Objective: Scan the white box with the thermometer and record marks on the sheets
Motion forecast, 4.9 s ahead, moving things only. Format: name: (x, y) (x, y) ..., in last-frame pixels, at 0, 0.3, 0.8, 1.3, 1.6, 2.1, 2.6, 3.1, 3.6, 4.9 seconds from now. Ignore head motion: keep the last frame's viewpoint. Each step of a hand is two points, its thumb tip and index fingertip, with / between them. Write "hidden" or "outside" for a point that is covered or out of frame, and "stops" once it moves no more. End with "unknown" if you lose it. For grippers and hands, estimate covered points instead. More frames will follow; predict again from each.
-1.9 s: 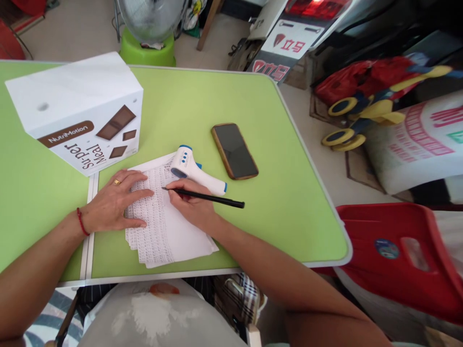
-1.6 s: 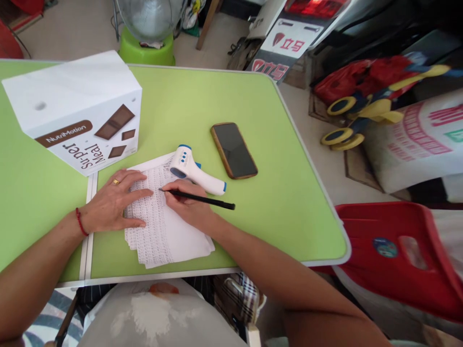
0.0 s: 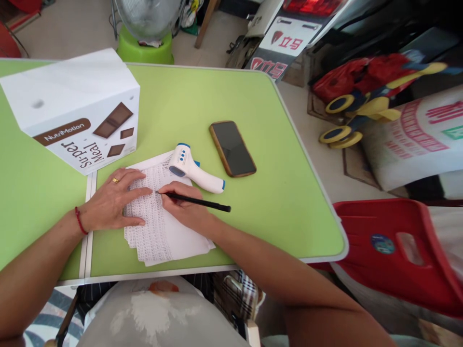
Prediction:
white NutriMotion box: (77, 109) (77, 109) (77, 109) (77, 109) (77, 109) (77, 109) (77, 109) (83, 119) (98, 122) (134, 151)
white and blue infrared thermometer: (193, 170) (193, 170) (193, 170) (193, 170) (193, 170) (193, 170) (193, 170) (186, 167) (183, 178) (165, 206)
black pen: (193, 200) (195, 200) (196, 200) (196, 199) (197, 198) (202, 196) (183, 212) (176, 211) stops
left hand: (147, 222)/(151, 193) (147, 223)/(151, 194) (147, 222)/(151, 193) (147, 222)/(151, 193) (147, 223)/(151, 194) (147, 222)/(151, 193) (134, 201)/(133, 187) (102, 155)/(59, 118) (107, 164)/(75, 137) (130, 183)/(117, 159)
right hand: (165, 196)/(158, 198) (165, 198)/(159, 200) (167, 197)/(161, 200) (167, 196)/(162, 199) (168, 196)/(163, 198) (169, 195)/(163, 197) (172, 194)/(159, 192) (189, 180)/(189, 161) (174, 200)/(179, 180) (159, 228)/(160, 223)

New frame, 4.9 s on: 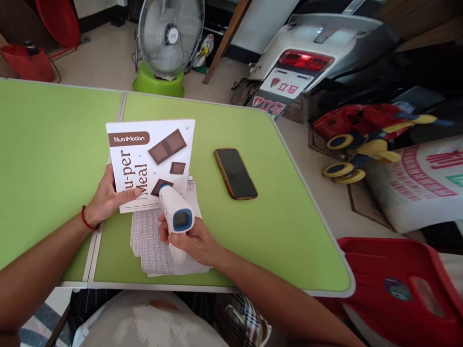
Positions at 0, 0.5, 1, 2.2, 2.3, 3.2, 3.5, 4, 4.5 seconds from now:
white NutriMotion box: (150, 164) (150, 164) (151, 164) (139, 148) (124, 138) (115, 130) stops
white and blue infrared thermometer: (176, 214) (175, 214) (176, 214) (177, 202) (184, 192) (204, 188) stops
black pen: (182, 225) (182, 225) (182, 225) (182, 225) (182, 225) (199, 215) (196, 215) (205, 216) (196, 222)
left hand: (144, 191)/(132, 169) (144, 192)/(133, 169) (144, 192)/(133, 170) (135, 186)/(120, 161) (128, 176)/(108, 153) unknown
right hand: (167, 236)/(167, 233) (166, 236)/(168, 235) (166, 236)/(168, 233) (170, 224)/(170, 206) (183, 210)/(181, 190) (190, 203)/(194, 203) (191, 205)/(178, 200) (184, 199)/(171, 200) (172, 205)/(163, 205)

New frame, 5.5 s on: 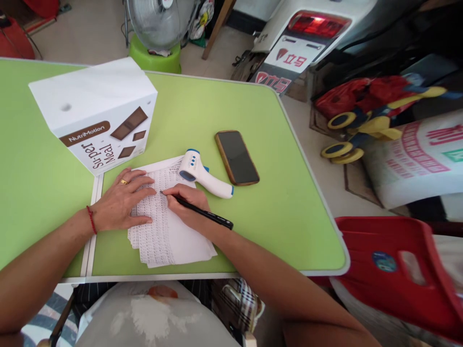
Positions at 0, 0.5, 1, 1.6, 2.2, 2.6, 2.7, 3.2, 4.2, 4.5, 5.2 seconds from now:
white NutriMotion box: (99, 114) (99, 114) (99, 114) (99, 114) (99, 114) (99, 114) (99, 114) (99, 114) hidden hidden (142, 159)
white and blue infrared thermometer: (202, 175) (202, 175) (202, 175) (202, 175) (202, 175) (202, 175) (202, 175) (202, 175) (193, 170) (200, 166) (171, 212)
black pen: (197, 209) (197, 210) (197, 210) (197, 211) (198, 212) (201, 210) (200, 210) (201, 210) (181, 212) (181, 212) hidden
right hand: (170, 196)/(161, 197) (172, 194)/(163, 195) (170, 196)/(161, 198) (171, 197)/(163, 199) (173, 198)/(164, 199) (174, 197)/(165, 199) (174, 197)/(165, 199) (174, 198)/(167, 199) (199, 185)/(201, 167) (194, 187)/(199, 168) (165, 241)/(167, 232)

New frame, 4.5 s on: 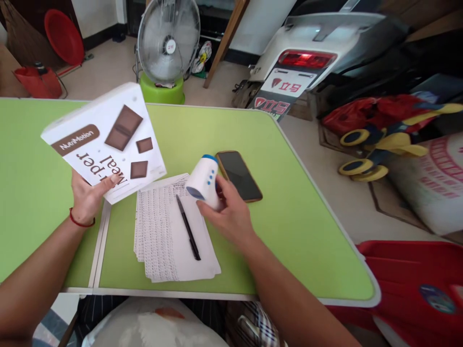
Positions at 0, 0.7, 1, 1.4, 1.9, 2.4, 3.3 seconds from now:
white and blue infrared thermometer: (205, 183) (176, 225) stops
right hand: (200, 203)/(203, 185) (170, 252)/(173, 245) (171, 253)/(168, 243) (174, 253)/(171, 246) (173, 252)/(171, 248) (174, 252)/(169, 243) (170, 257)/(168, 242)

